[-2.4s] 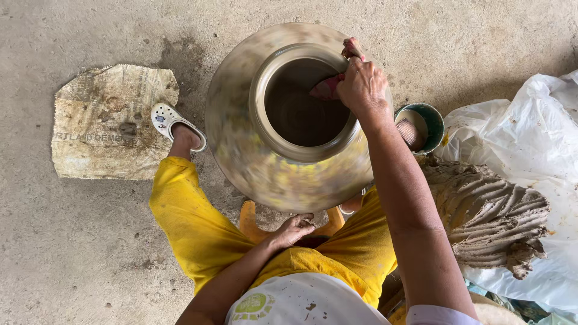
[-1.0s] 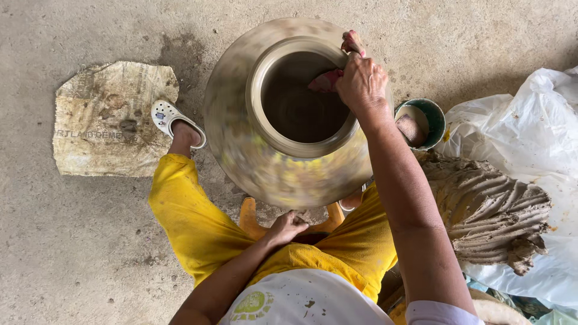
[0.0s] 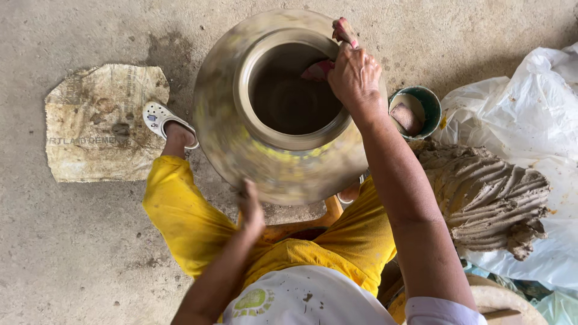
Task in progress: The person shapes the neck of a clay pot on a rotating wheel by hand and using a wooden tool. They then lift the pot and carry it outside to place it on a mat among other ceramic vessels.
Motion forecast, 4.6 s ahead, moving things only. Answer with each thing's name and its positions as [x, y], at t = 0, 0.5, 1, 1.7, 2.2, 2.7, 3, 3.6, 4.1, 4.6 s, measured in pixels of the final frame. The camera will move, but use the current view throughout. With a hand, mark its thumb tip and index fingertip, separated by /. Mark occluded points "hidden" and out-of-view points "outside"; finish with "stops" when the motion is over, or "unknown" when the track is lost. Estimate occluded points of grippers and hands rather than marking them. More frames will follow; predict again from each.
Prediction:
pink cloth: [334, 54] [332, 55] [334, 51] [332, 53] [335, 50] [330, 46] [333, 48] [335, 41] stops
left hand: [251, 185]/[248, 185] [302, 224]/[299, 211] [204, 115]/[202, 109] [309, 225]/[310, 213] [211, 111]/[201, 106] [309, 216]/[309, 215] [307, 227]/[309, 213] [202, 132]/[199, 140] [313, 223]/[313, 212] [248, 156]/[246, 154]
right hand: [334, 66]/[346, 57] [332, 70]/[344, 58] [335, 68]/[346, 55] [336, 70]/[345, 56] [340, 64]/[348, 50] [338, 59]/[342, 51] [338, 61]/[342, 54] [340, 56]/[346, 50] [335, 59]/[341, 52] [335, 58]/[341, 54]

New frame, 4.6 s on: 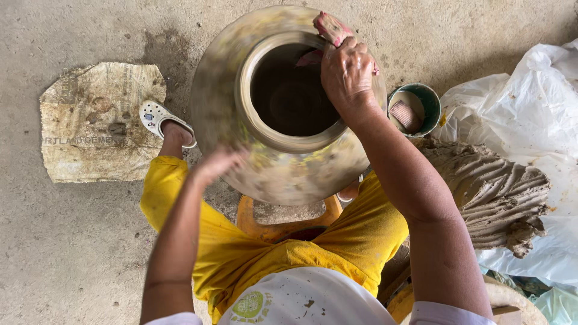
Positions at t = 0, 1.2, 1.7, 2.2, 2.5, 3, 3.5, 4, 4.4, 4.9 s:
left hand: [246, 156]/[245, 154] [271, 190]/[272, 188] [262, 185]/[267, 192] [317, 222]/[316, 214] [316, 222]/[314, 212] [315, 219]/[314, 210] [309, 221]/[306, 214] [199, 123]/[189, 120] [303, 211]/[306, 207] [305, 218]/[304, 208]

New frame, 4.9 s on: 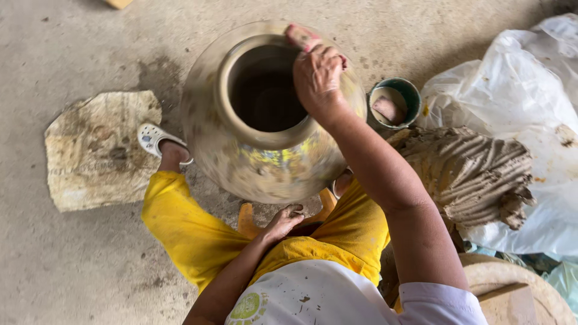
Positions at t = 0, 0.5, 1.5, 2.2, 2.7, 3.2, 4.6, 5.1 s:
pink cloth: [306, 41] [434, 59] [372, 90] stops
flat wooden shaping tool: [386, 108] [386, 108] [375, 115] [451, 59] [349, 88] [333, 92] [334, 99] [336, 103]
left hand: [303, 217]/[302, 208] [213, 201]/[228, 194] [135, 184]/[159, 173] [244, 185]/[227, 189] [313, 77]/[297, 68] [301, 55]/[304, 69] [313, 67]/[307, 73] [318, 68]/[315, 71]
right hand: [308, 65]/[318, 58] [465, 18]/[474, 4] [382, 118]/[383, 102] [449, 73]/[445, 64] [339, 99]/[350, 82] [326, 97]/[325, 84] [325, 103]/[325, 91] [328, 105]/[328, 94]

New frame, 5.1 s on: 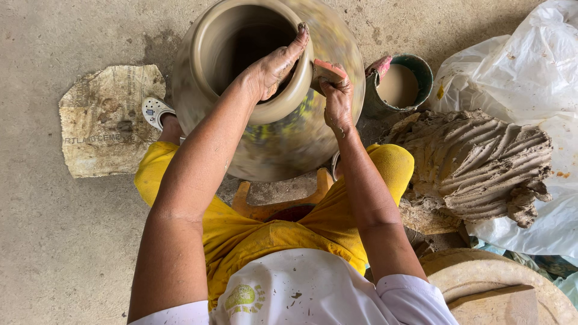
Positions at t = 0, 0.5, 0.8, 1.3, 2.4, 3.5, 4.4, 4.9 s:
flat wooden shaping tool: [328, 75] [329, 66] [327, 65] [325, 67] [326, 64] [317, 67] [313, 66] [309, 69]
left hand: [299, 32]/[306, 39] [300, 29]/[306, 48] [296, 26]/[317, 59] [290, 31]/[302, 41] [290, 31]/[308, 35] [284, 32]/[303, 36] [288, 32]/[302, 36] [281, 31]/[301, 31]
right hand: [321, 78]/[320, 66] [321, 74]/[321, 55] [318, 74]/[319, 53] [319, 76]/[317, 54] [323, 76]/[323, 52] [314, 76]/[310, 52] stops

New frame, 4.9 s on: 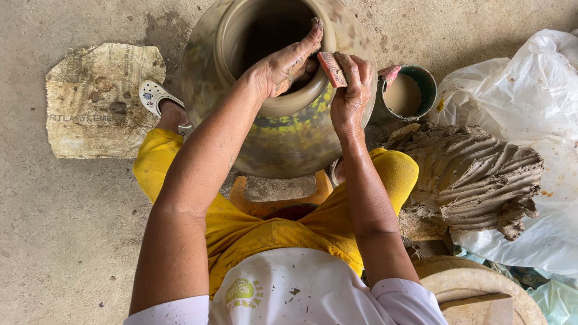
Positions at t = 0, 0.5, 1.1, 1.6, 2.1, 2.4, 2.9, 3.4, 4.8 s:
clay pot: [275, 53] [276, 55] [278, 55] [280, 52] [278, 50] [275, 53] [275, 53] [275, 53] [284, 72]
flat wooden shaping tool: [331, 70] [329, 77] [327, 83] [324, 88] [307, 106] [451, 72] [423, 95] [411, 95] [396, 95]
left hand: [311, 29]/[324, 31] [314, 39]/[321, 46] [314, 38]/[321, 58] [314, 35]/[326, 62] [314, 39]/[318, 61] outside [191, 92]/[169, 90] [223, 128]/[194, 131] [245, 89]/[248, 84]
right hand: [343, 85]/[338, 55] [343, 89]/[336, 60] [343, 98]/[335, 65] [344, 105]/[333, 70] [328, 108]/[319, 85] [433, 79]/[463, 60] [409, 104]/[428, 88] [407, 96]/[432, 83] [332, 100]/[322, 89]

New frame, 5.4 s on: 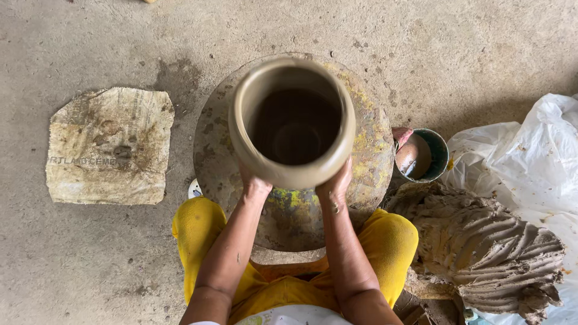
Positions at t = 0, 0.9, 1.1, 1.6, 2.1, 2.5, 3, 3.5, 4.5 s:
clay pot: [292, 124] [295, 148] [295, 159] outside outside hidden outside hidden hidden
left hand: [256, 148]/[256, 141] [232, 119]/[257, 119] [229, 114]/[258, 118] [462, 42]/[481, 75] outside outside outside outside outside
right hand: [348, 153]/[340, 145] [332, 157]/[319, 153] [340, 156]/[325, 151] [538, 152]/[512, 139] outside outside outside outside outside

